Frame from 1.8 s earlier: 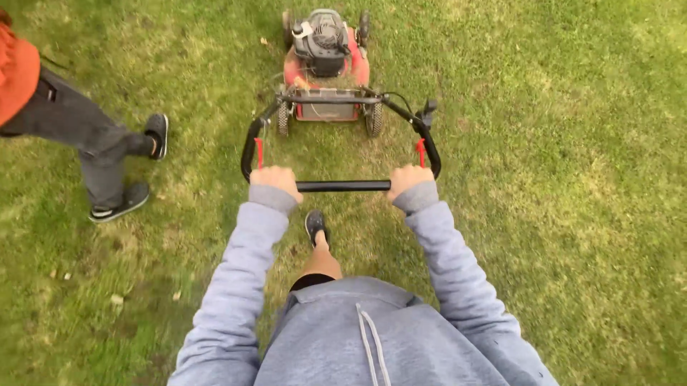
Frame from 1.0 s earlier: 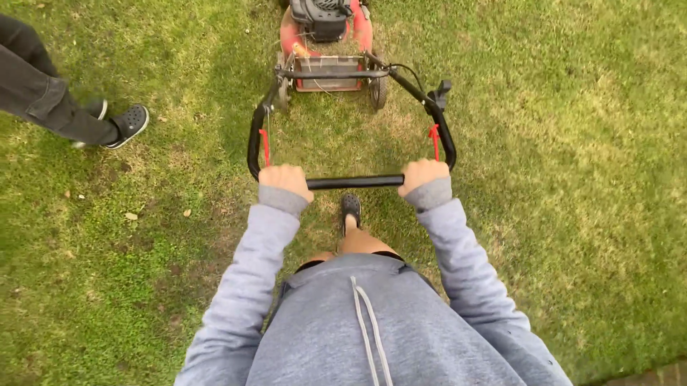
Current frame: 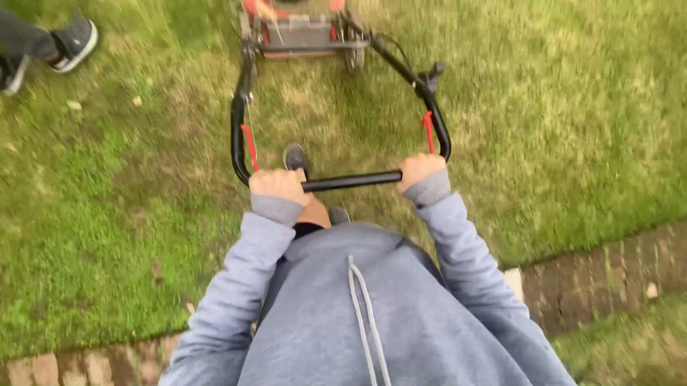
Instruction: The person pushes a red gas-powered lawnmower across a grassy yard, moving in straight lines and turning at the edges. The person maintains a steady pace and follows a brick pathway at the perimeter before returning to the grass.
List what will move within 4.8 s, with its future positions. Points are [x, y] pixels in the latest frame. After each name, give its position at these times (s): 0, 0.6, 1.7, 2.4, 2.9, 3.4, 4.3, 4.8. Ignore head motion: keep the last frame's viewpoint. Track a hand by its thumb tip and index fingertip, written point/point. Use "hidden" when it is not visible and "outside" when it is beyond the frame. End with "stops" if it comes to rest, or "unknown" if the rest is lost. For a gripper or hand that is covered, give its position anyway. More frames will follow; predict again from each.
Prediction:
red gas-powered lawnmower: [298, 15] [309, 27] [330, 55] [342, 57] [324, 47] [326, 44] [321, 83] [317, 78]
left hand: [304, 177]/[294, 191] [324, 206]/[315, 210] [308, 206]/[302, 206] [302, 221]/[293, 216] [315, 203]/[305, 202] [328, 210]/[314, 206] [375, 213]/[375, 215] [355, 168]/[350, 176]
right hand: [402, 178]/[405, 177] [415, 194]/[421, 196] [405, 196]/[410, 195] [394, 215]/[399, 209] [411, 194]/[419, 190] [420, 205]/[430, 205] [466, 212]/[469, 196] [446, 158]/[444, 147]

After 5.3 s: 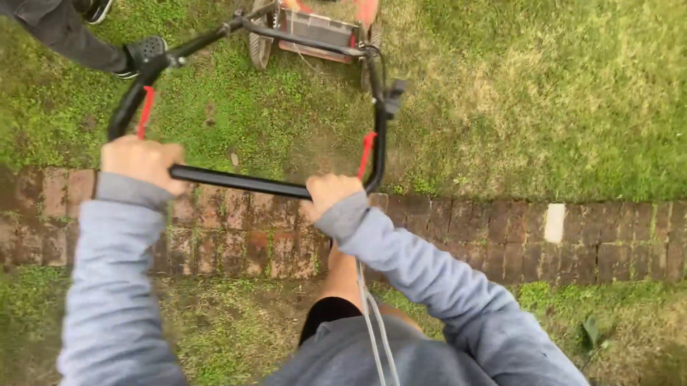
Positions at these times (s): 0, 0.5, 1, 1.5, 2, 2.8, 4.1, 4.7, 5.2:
red gas-powered lawnmower: [324, 15] outside outside outside outside outside outside outside outside
left hand: [200, 155]/[174, 171] [204, 162]/[200, 154] [206, 148]/[192, 158] [214, 138]/[208, 136] [218, 105]/[206, 123] [223, 128]/[209, 121] [211, 132]/[196, 125] [242, 127]/[230, 132] [233, 116]/[223, 119]
right hand: [303, 201]/[318, 195] [326, 185]/[336, 182] [334, 185]/[345, 178] [349, 139]/[350, 143] [352, 132]/[356, 139] [349, 137]/[363, 140] [353, 146]/[364, 144] [374, 150]/[390, 140] [366, 150]/[383, 143]

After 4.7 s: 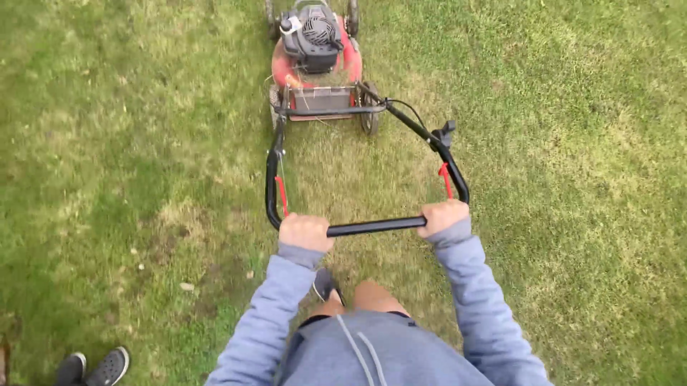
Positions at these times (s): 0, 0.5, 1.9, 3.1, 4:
red gas-powered lawnmower: [319, 84] [325, 69] [326, 79] [314, 67] [338, 80]
left hand: [328, 230]/[320, 234] [323, 224]/[317, 227] [333, 222]/[327, 225] [320, 230]/[318, 232] [314, 234]/[305, 238]
right hand: [416, 228]/[427, 219] [412, 230]/[424, 223] [434, 227]/[440, 220] [419, 226]/[424, 220] [417, 223]/[423, 221]

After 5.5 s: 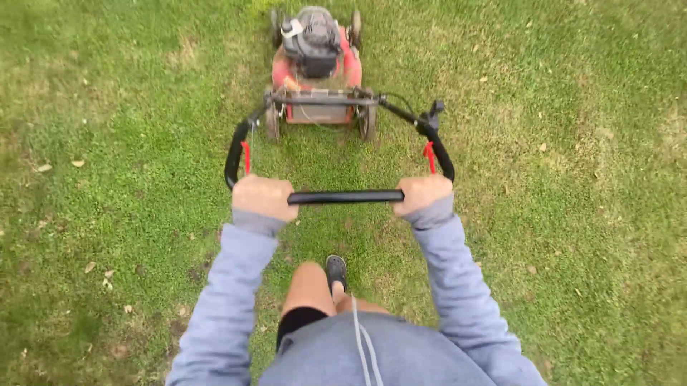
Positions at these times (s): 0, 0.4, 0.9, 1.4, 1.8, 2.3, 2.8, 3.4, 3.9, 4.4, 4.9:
red gas-powered lawnmower: [318, 86] [322, 78] [328, 55] [327, 35] [320, 33] [336, 36] [321, 54] [330, 80] [335, 66] [304, 49] [299, 30]
left hand: [297, 201]/[283, 201] [292, 193]/[279, 189] [302, 198]/[287, 198] [317, 189]/[304, 185] [319, 190]/[302, 193] [311, 187]/[300, 189] [318, 196]/[303, 197] [311, 188]/[299, 185] [310, 168]/[298, 160] [317, 173]/[311, 164] [291, 161]/[288, 165]
right hand: [395, 199]/[405, 197] [396, 196]/[404, 192] [402, 201]/[411, 201] [412, 187]/[420, 183] [406, 194]/[415, 189] [402, 195]/[409, 192] [403, 202]/[411, 198] [402, 188]/[409, 186] [401, 170]/[412, 167] [408, 164]/[416, 162] [405, 168]/[411, 168]

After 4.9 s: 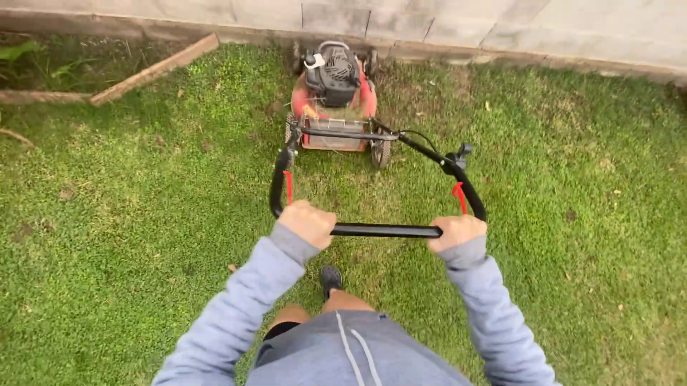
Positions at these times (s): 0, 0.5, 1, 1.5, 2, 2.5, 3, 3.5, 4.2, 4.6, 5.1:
red gas-powered lawnmower: [336, 116] [335, 118] [337, 114] [324, 120] [338, 119] [336, 131] [334, 148] [339, 152] [335, 164] [326, 165] [327, 167]
left hand: [324, 227]/[321, 231] [258, 254]/[247, 248] [306, 279]/[291, 281] [351, 295]/[340, 293] [345, 267]/[335, 260] [345, 255]/[328, 250] [327, 251]/[314, 244] [323, 249]/[313, 243] [312, 253]/[303, 250] [288, 263]/[279, 258] [283, 267]/[277, 269]
right hand: [430, 233]/[435, 233] [347, 266]/[359, 267] [388, 282]/[396, 281] [440, 279]/[443, 271] [433, 262]/[437, 250] [427, 251]/[433, 247] [420, 244]/[423, 245] [416, 245]/[419, 242] [408, 251]/[411, 248] [382, 263]/[390, 262] [383, 269]/[388, 265]

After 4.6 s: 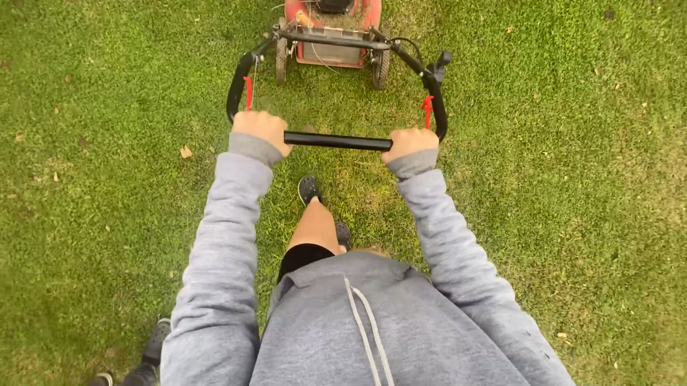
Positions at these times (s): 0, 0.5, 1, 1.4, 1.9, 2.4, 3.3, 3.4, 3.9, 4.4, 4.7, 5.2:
red gas-powered lawnmower: [331, 26] [331, 29] [345, 18] [347, 2] [354, 3] [352, 5] outside outside outside outside outside [346, 2]
left hand: [288, 142]/[278, 138] [282, 146]/[277, 149] [327, 125]/[321, 126] [330, 139]/[321, 139] [320, 144]/[313, 141] [318, 153]/[312, 150] [309, 141]/[299, 140] [302, 132]/[292, 127] [272, 113]/[263, 112] [293, 106]/[280, 103] [313, 96]/[307, 90] [306, 114]/[300, 108]
right hand: [387, 150]/[395, 150] [388, 156]/[393, 152] [428, 133]/[432, 130] [429, 142]/[431, 136] [420, 145]/[423, 144] [419, 155]/[422, 151] [415, 137]/[418, 137] [409, 130]/[410, 128] [384, 121]/[386, 119] [402, 113]/[405, 112] [430, 102]/[432, 98] [433, 111]/[439, 108]

